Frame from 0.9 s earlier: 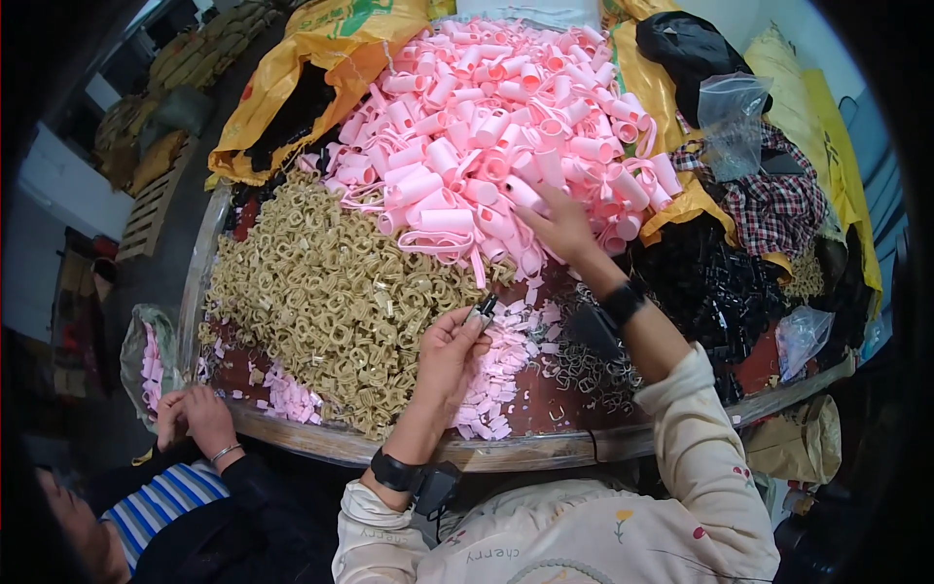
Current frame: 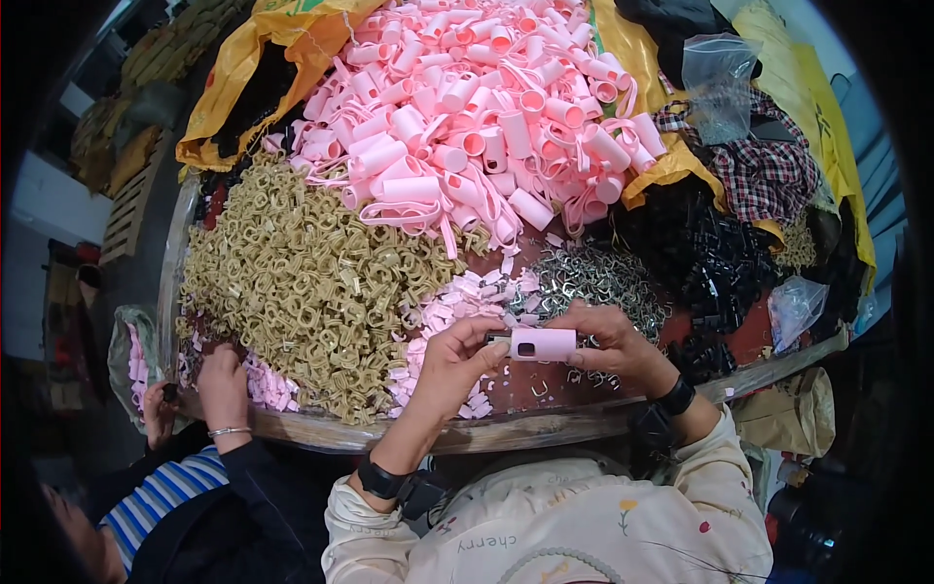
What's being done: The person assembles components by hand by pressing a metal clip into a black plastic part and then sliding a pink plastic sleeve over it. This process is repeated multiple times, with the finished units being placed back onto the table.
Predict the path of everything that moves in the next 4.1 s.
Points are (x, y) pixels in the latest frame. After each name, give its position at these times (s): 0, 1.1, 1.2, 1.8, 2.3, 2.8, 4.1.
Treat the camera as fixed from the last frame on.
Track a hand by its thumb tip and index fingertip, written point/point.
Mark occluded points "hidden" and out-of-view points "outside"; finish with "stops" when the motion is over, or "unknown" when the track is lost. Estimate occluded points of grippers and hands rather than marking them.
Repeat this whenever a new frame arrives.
black plastic part: hidden hidden hidden (572, 288) (448, 330) (489, 349) (486, 341)
left hand: (504, 345)/(505, 325) (619, 334)/(639, 302) (665, 354)/(682, 338) (570, 295)/(591, 270) (464, 343)/(457, 322) (508, 355)/(502, 343) (511, 336)/(510, 337)
right hand: (569, 365)/(550, 332) (740, 466)/(757, 449) (734, 503)/(752, 488) (638, 366)/(644, 347) (541, 342)/(545, 340) (541, 335)/(542, 331) (548, 337)/(549, 342)

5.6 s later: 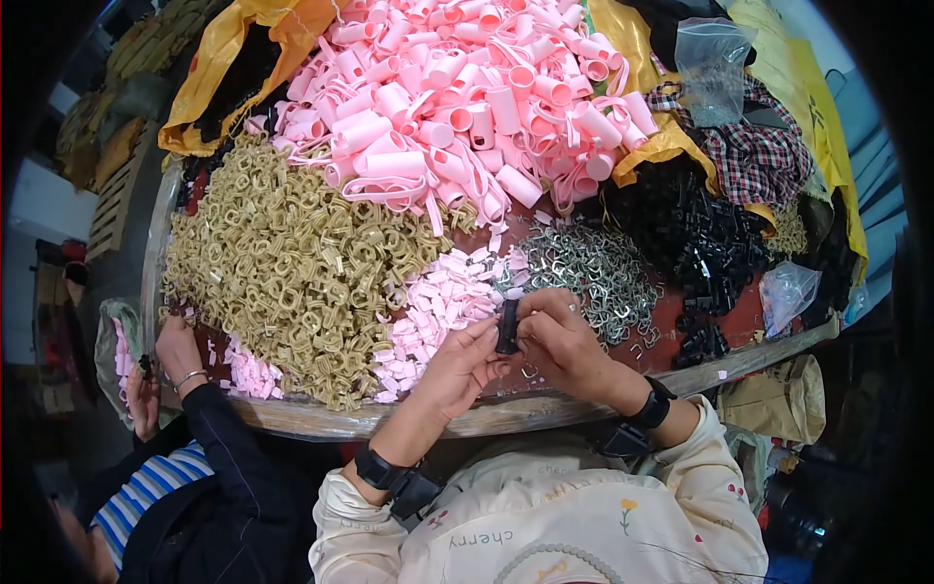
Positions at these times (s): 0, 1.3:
left hand: (488, 329)/(510, 317) (511, 334)/(517, 318)
right hand: (526, 340)/(530, 335) (592, 287)/(594, 285)

